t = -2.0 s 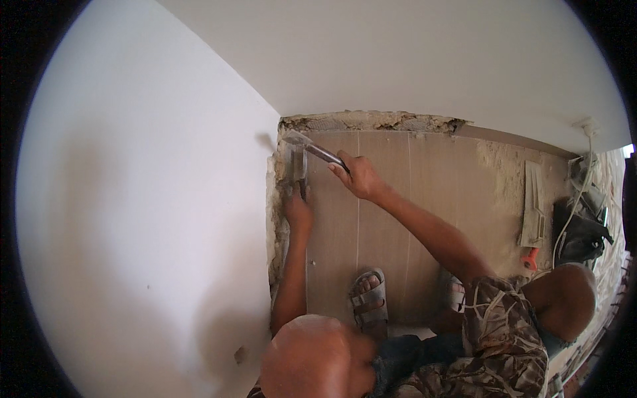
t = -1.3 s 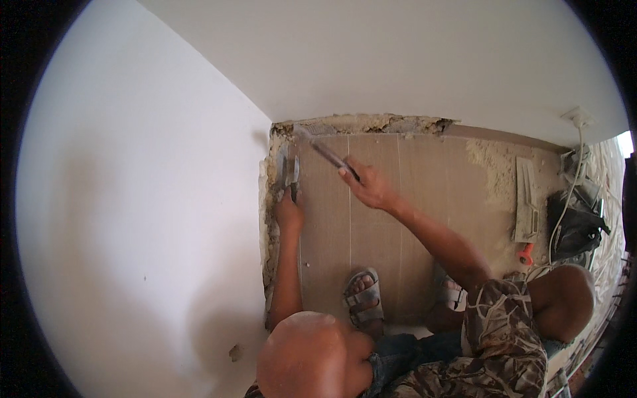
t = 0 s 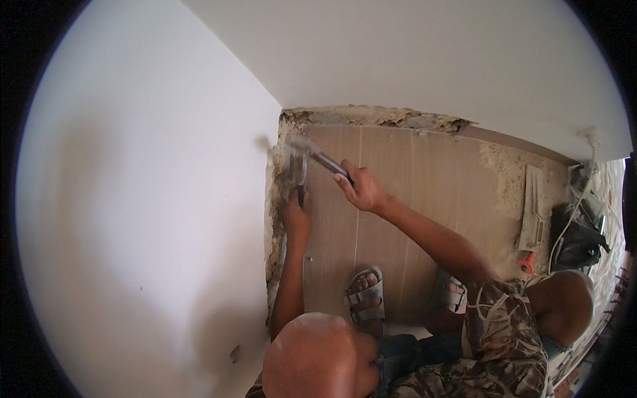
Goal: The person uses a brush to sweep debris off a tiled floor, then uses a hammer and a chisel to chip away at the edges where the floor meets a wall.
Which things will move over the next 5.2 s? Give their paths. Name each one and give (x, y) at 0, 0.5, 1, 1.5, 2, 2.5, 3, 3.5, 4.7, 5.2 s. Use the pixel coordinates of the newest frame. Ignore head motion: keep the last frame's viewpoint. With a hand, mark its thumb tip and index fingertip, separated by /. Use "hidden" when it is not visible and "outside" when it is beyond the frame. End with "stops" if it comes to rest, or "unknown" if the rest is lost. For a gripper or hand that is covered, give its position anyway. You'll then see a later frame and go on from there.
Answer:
small metal hatchet hammer: (326, 162) (328, 163) (334, 166) (330, 176) (339, 161) (330, 181) (348, 155) (332, 179) (322, 187) (331, 173)
black-handled scraper chisel: (301, 184) (306, 182) (304, 187) (306, 188) (304, 197) (305, 198) (306, 201) (304, 204) (302, 209) (302, 213)
left hand: (307, 195)/(293, 188) (311, 192)/(298, 187) (311, 199)/(296, 193) (313, 199)/(299, 193) (310, 209)/(297, 202) (313, 208)/(301, 202) (313, 213)/(299, 207) (312, 213)/(298, 208) (308, 220)/(296, 214) (308, 222)/(294, 214)
right hand: (335, 178)/(343, 175) (342, 174)/(353, 171) (348, 181)/(355, 181) (342, 187)/(350, 180) (351, 177)/(359, 177) (342, 194)/(351, 187) (357, 172)/(366, 180) (345, 195)/(351, 193) (336, 201)/(346, 196) (343, 186)/(349, 187)

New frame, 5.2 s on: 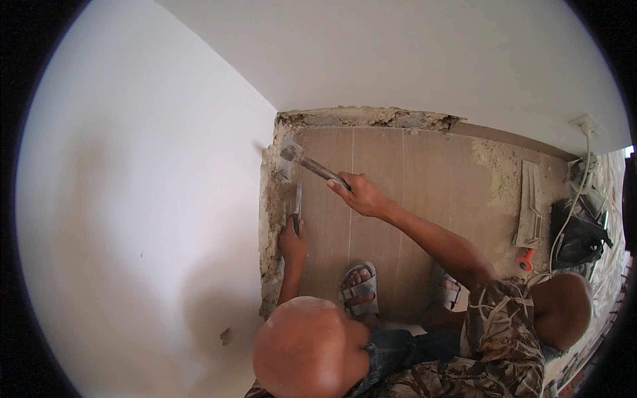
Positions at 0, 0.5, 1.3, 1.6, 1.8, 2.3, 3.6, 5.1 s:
small metal hatchet hammer: (320, 171) (314, 189) (320, 202) (313, 194) (318, 199) (318, 194) (322, 179) (315, 195)
left hand: (302, 221)/(289, 214) (302, 225)/(290, 220) (302, 224)/(289, 218) (302, 226)/(291, 221) (302, 223)/(289, 218) (303, 232)/(290, 228) (301, 230)/(288, 225) (306, 222)/(294, 218)
right hand: (331, 183)/(338, 185) (327, 204)/(336, 201) (333, 212)/(341, 205) (325, 209)/(333, 206) (331, 207)/(341, 201) (330, 209)/(339, 205) (332, 197)/(342, 199) (328, 210)/(334, 210)

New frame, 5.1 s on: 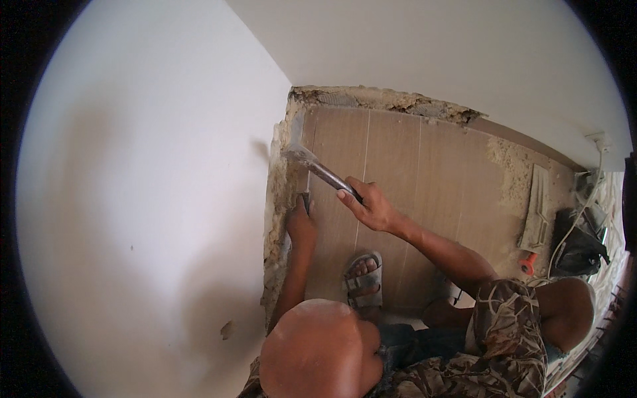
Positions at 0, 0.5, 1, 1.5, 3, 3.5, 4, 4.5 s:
small metal hatchet hammer: (328, 177) (369, 152) (399, 163) stops
black-handled scraper chisel: (307, 195) (315, 205) (323, 203) (308, 147) (300, 198) (304, 179) (329, 180) (305, 183)
left hand: (313, 205)/(299, 199) (325, 219)/(310, 210) (333, 215)/(320, 206) (317, 158)/(302, 151) (309, 210)/(311, 217) (314, 188)/(303, 178) (331, 184)/(329, 177) (309, 194)/(304, 188)
right hand: (341, 195)/(346, 194) (379, 169)/(388, 170) (411, 175)/(418, 163) (408, 172)/(414, 159) (405, 170)/(414, 153) stops

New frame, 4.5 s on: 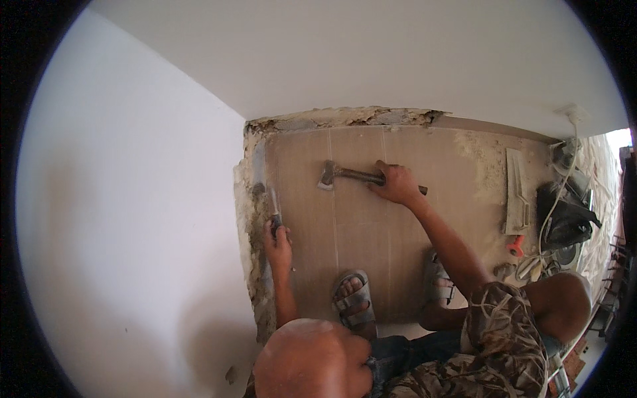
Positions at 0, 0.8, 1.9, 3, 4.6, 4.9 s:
small metal hatchet hammer: (362, 176) (361, 174) (316, 170) (296, 171) (300, 196) (300, 190)
black-handled scraper chisel: (276, 215) (289, 235) (275, 189) (273, 196) (275, 221) (276, 227)
left hand: (281, 225)/(276, 219) (295, 238)/(284, 232) (278, 197)/(276, 198) (279, 202)/(275, 202) (282, 231)/(277, 234) (282, 236)/(275, 234)
right hand: (372, 187)/(378, 162) (372, 184)/(381, 163) (325, 192)/(334, 193) (305, 189)/(315, 186) (311, 215)/(319, 213) (312, 210)/(321, 211)

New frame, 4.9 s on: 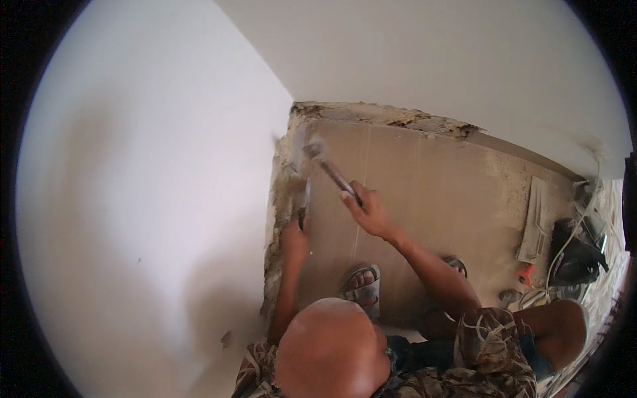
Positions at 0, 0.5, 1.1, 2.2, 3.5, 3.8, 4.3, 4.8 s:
small metal hatchet hammer: (334, 175) (347, 200) (348, 196) (331, 208) (328, 202) (340, 197) (325, 199) (325, 193)
black-handled scraper chisel: (303, 208) (313, 254) (304, 224) (306, 221) (303, 214) stops
left hand: (307, 217)/(300, 215) (318, 256)/(311, 251) (309, 233)/(301, 228) (310, 230)/(304, 225) (309, 223)/(299, 217) (309, 223)/(301, 218) stops
right hand: (343, 195)/(350, 199) (356, 214)/(364, 222) (357, 212)/(364, 216) (342, 221)/(351, 215) (341, 218)/(349, 214) (341, 216)/(346, 212) (337, 213)/(345, 212) (336, 211)/(344, 212)

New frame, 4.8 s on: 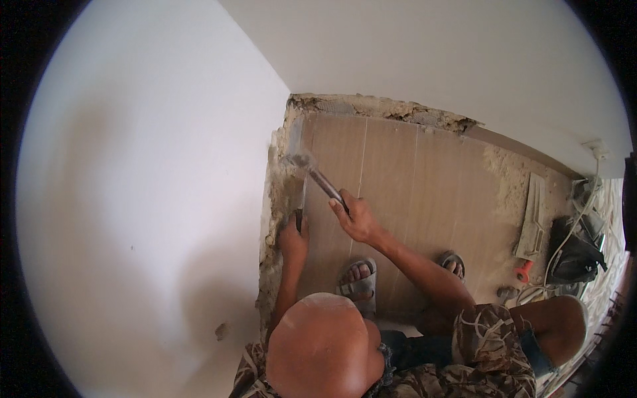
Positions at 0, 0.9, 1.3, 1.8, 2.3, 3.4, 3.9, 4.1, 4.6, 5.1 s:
small metal hatchet hammer: (323, 184) (322, 192) (329, 181) (322, 187) (331, 189) (326, 186) (327, 182) (336, 169) (341, 175) (329, 186)
right hand: (334, 202)/(342, 203) (333, 209)/(341, 203) (336, 202)/(345, 202) (336, 204)/(344, 201) (337, 204)/(347, 202) (337, 203)/(345, 201) (337, 192)/(347, 196) (343, 182)/(350, 194) (349, 192)/(353, 194) (339, 203)/(347, 204)

